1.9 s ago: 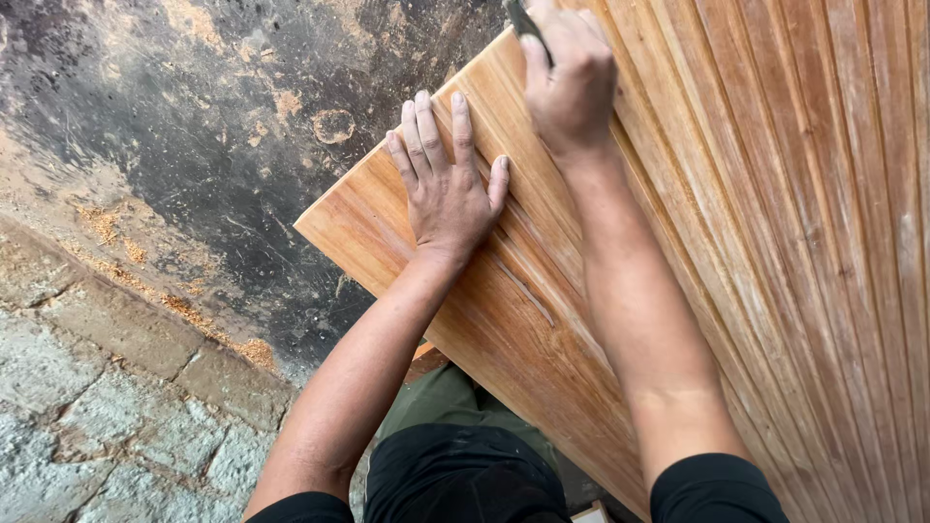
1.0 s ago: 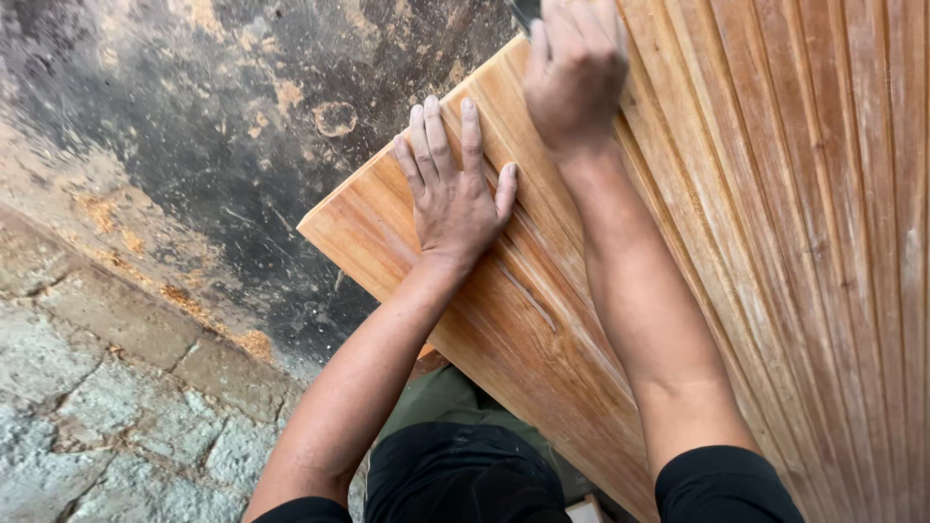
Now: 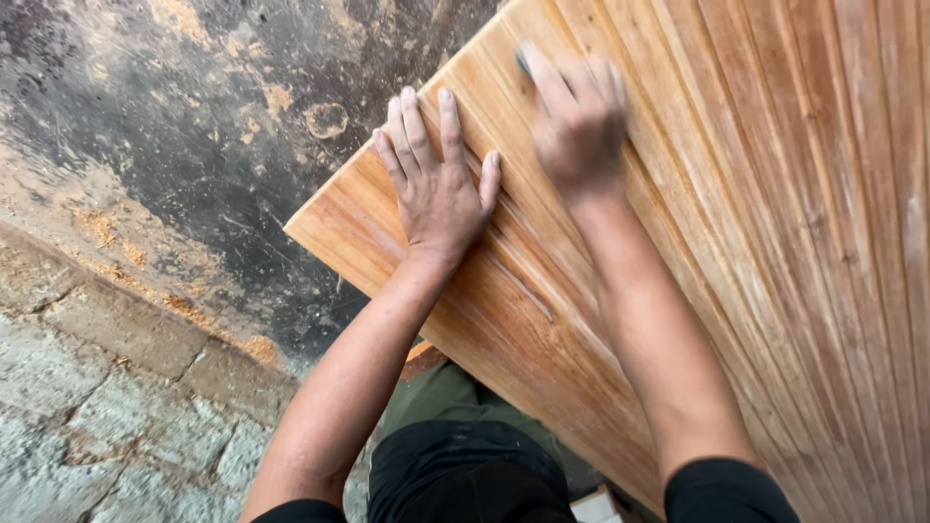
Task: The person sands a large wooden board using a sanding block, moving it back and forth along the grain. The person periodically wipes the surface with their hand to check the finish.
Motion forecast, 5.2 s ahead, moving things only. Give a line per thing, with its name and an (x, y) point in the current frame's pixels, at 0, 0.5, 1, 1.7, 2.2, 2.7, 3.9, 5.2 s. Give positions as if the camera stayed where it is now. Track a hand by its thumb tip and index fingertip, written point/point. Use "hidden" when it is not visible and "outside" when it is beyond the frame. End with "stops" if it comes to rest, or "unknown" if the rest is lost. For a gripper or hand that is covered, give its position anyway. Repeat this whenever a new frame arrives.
folded gray sandpaper block: (526, 64) (546, 105) (542, 94) (617, 200) (561, 297) (587, 253) (527, 88) (633, 238)
left hand: (496, 154)/(440, 92) (489, 152)/(435, 93) (486, 151)/(431, 92) (490, 154)/(439, 95) (548, 292)/(535, 286) (549, 227)/(542, 213) (473, 64)/(433, 32) (470, 67)/(438, 59)
right hand: (550, 91)/(537, 58) (565, 132)/(561, 115) (564, 121)/(562, 107) (621, 197)/(618, 193) (560, 319)/(557, 298) (580, 251)/(575, 247) (557, 111)/(543, 86) (622, 222)/(619, 210)

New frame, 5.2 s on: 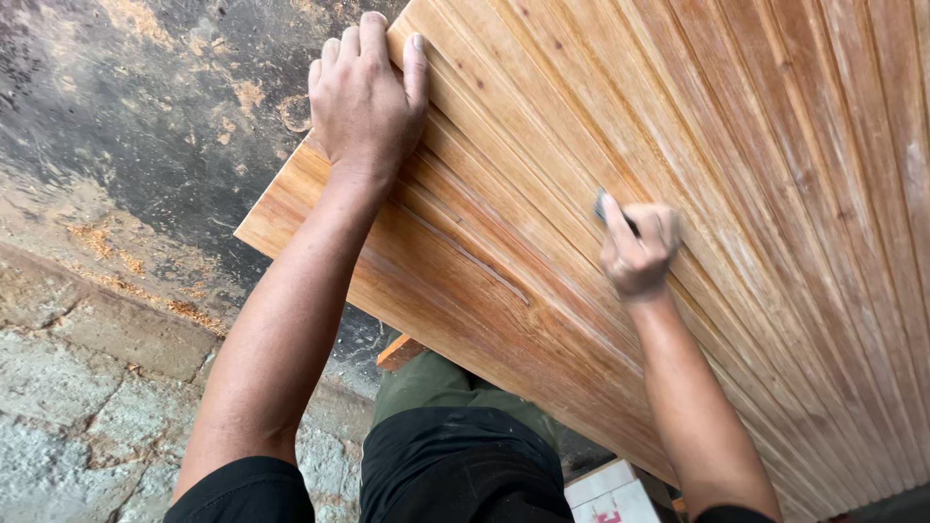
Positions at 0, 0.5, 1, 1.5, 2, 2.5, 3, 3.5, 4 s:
folded gray sandpaper block: (609, 209) (587, 188) (564, 157) (551, 137) (602, 202) (642, 242) (627, 234) (601, 213) (602, 221)
left hand: (413, 38)/(380, 33) (410, 35)/(377, 38) (413, 36)/(378, 36) (419, 36)/(383, 37) (403, 27)/(370, 44) (415, 74)/(356, 24) (415, 90)/(360, 34) (421, 96)/(362, 40) (419, 95)/(359, 42)
right hand: (596, 192)/(592, 181) (585, 177)/(575, 161) (562, 150)/(556, 135) (552, 127)/(539, 107) (612, 201)/(597, 181) (638, 242)/(650, 236) (641, 235)/(645, 227) (617, 214)/(617, 216) (614, 219)/(616, 229)

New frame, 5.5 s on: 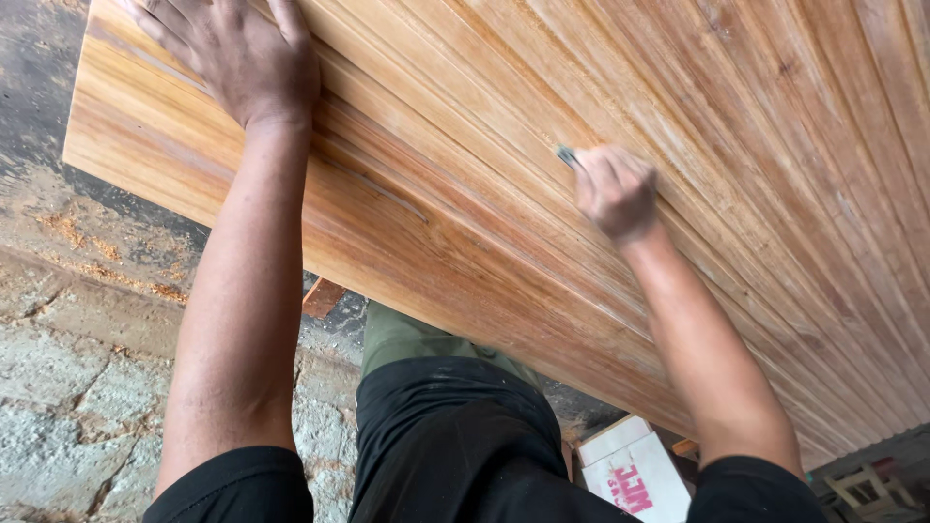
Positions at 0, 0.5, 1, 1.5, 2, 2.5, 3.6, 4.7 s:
folded gray sandpaper block: (568, 157) (574, 160) (531, 126) (547, 139) (552, 143) (519, 112) hidden (503, 98)
right hand: (576, 148)/(577, 166) (564, 140)/(570, 148) (551, 132)/(564, 156) (551, 133)/(561, 151) (553, 138)/(562, 151) (515, 100)/(529, 119) unknown

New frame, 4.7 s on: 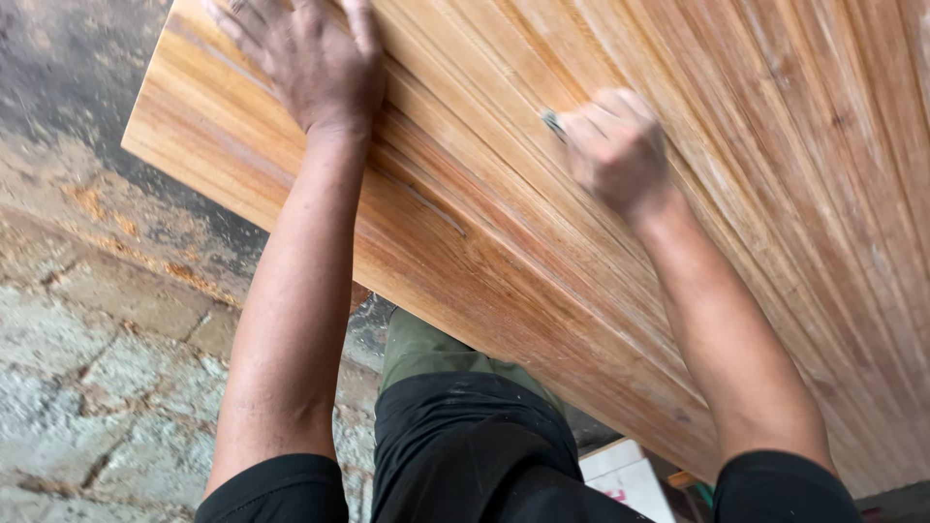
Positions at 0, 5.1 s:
folded gray sandpaper block: (555, 125) (620, 207)
right hand: (549, 101)/(560, 127) (619, 197)/(613, 185)

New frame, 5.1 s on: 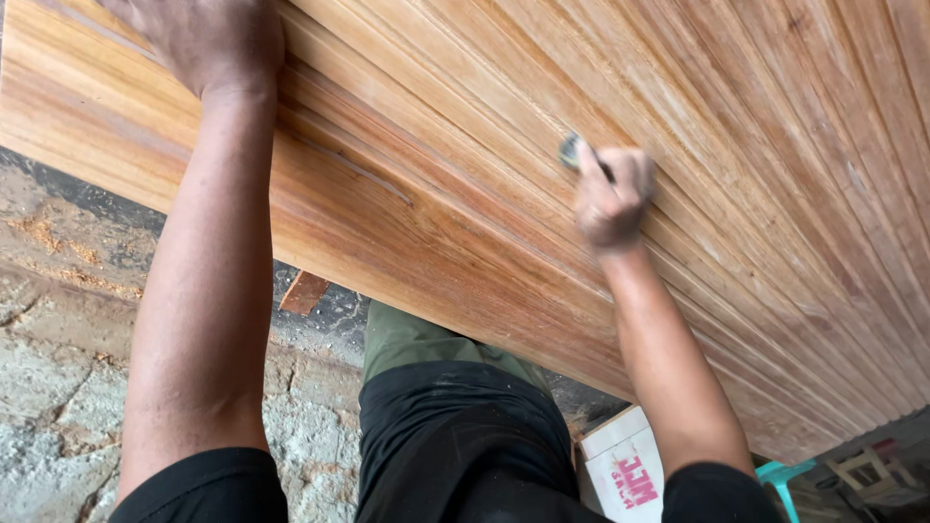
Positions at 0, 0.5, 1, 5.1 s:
folded gray sandpaper block: (577, 153) (562, 141) (565, 145) (456, 41)
right hand: (575, 142)/(567, 130) (563, 133)/(554, 120) (569, 144)/(561, 131) (483, 44)/(481, 59)

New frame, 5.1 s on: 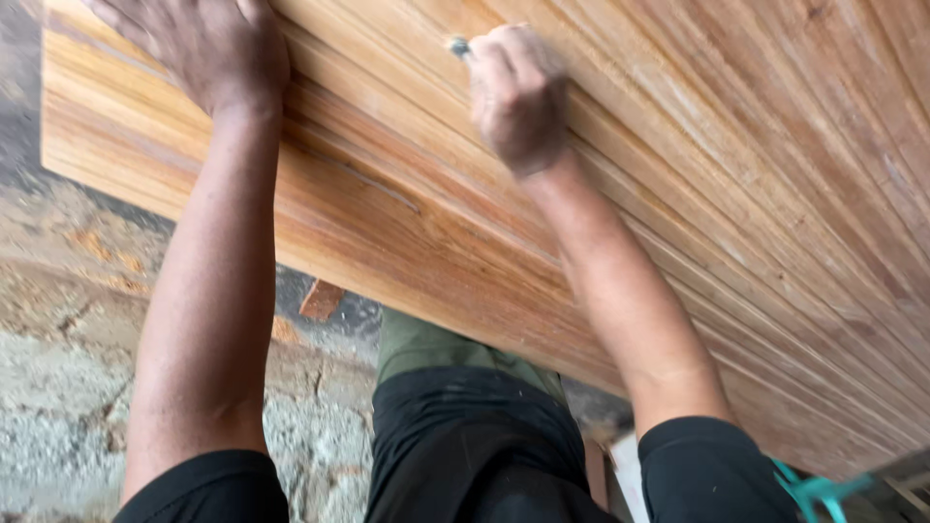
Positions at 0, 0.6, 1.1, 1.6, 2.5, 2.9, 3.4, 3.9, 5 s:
folded gray sandpaper block: (461, 48) (677, 262) (615, 240) (597, 175) (602, 173) (579, 158) (595, 171) (593, 164) (533, 123)
right hand: (488, 49)/(487, 64) (686, 255)/(688, 255) (617, 230)/(623, 218) (595, 170)/(590, 162) (597, 163)/(590, 149) (582, 160)/(575, 145) (588, 158)/(582, 146) (588, 152)/(580, 142) (538, 121)/(533, 111)

